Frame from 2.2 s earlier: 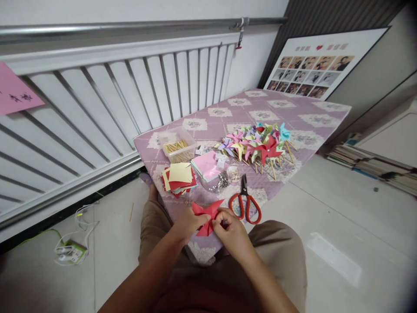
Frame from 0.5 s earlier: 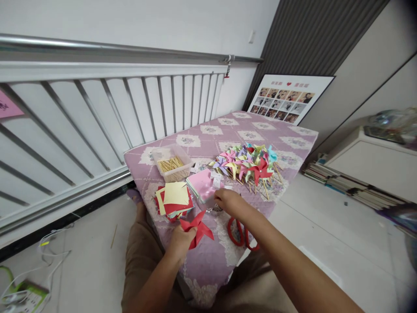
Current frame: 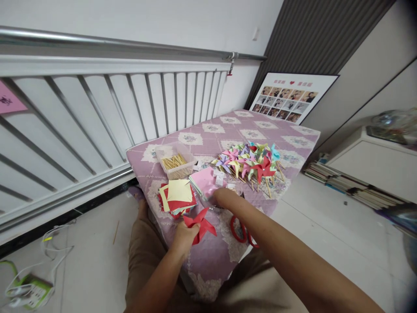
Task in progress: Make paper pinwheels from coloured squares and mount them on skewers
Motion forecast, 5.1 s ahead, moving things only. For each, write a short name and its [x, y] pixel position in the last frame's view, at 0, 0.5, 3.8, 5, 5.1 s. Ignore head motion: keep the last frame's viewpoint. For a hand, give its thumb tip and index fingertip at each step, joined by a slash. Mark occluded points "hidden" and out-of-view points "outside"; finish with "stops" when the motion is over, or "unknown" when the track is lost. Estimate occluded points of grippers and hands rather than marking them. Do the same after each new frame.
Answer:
red paper pinwheel: [199, 225] [201, 225] [214, 239] [219, 243] [219, 242]
left hand: [199, 223]/[197, 227] [199, 224]/[197, 227] [214, 237]/[213, 234] [215, 243]/[218, 244] [215, 243]/[217, 244]
right hand: [208, 180]/[211, 175] [208, 187]/[209, 183] [226, 243]/[226, 253] [224, 246]/[222, 243] [224, 245]/[223, 246]

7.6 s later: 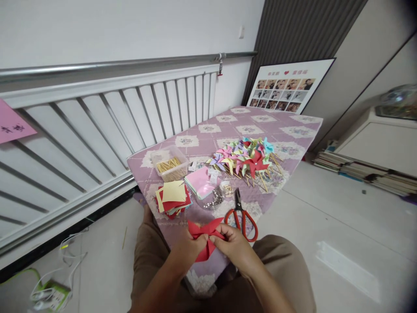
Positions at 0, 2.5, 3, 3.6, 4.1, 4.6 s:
red paper pinwheel: [207, 237] [190, 212] [189, 210] [188, 206] [194, 215] [196, 216]
wooden skewer: hidden hidden hidden hidden [167, 165] [173, 176]
left hand: [206, 234]/[209, 233] [161, 188]/[166, 191] [158, 177]/[164, 179] [142, 173]/[148, 173] [193, 219]/[193, 213] [194, 219]/[194, 215]
right hand: [208, 235]/[210, 238] [167, 159]/[169, 158] [171, 166]/[173, 163] [170, 160]/[172, 157] [174, 166]/[178, 170] [183, 177]/[190, 182]

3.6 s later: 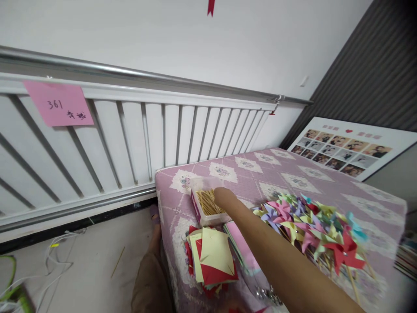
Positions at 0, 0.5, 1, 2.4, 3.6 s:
red paper pinwheel: [251, 310] outside outside outside outside
wooden skewer: hidden [231, 226] [263, 272] [298, 304] [292, 306]
left hand: [181, 210]/[186, 210] outside outside/[243, 312] outside outside/[243, 310]
right hand: [212, 198]/[213, 194] [244, 234]/[249, 242] [290, 289]/[304, 308] outside outside

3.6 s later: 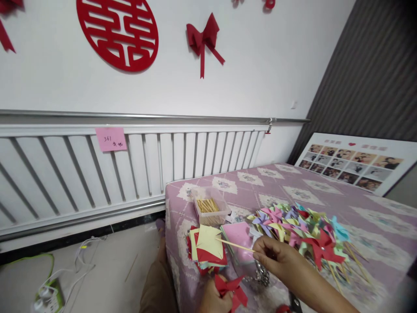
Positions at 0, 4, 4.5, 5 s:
red paper pinwheel: [231, 290] hidden [241, 307] [239, 308]
wooden skewer: [238, 246] [270, 290] [263, 310] [261, 312]
right hand: [253, 252]/[262, 260] [262, 294]/[253, 293] [245, 307]/[245, 312] [243, 309]/[243, 312]

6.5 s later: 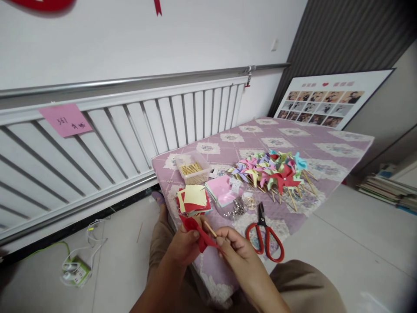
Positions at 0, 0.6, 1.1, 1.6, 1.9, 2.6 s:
red paper pinwheel: [198, 234] [198, 244] [196, 243] stops
wooden skewer: [212, 233] [208, 241] [205, 244] stops
left hand: [198, 233]/[199, 235] [197, 243]/[197, 240] [193, 241]/[193, 240] stops
right hand: [215, 234]/[212, 241] [210, 241]/[209, 251] [207, 240]/[207, 254] [206, 240]/[208, 251] [203, 243]/[207, 252] [201, 243]/[205, 250]

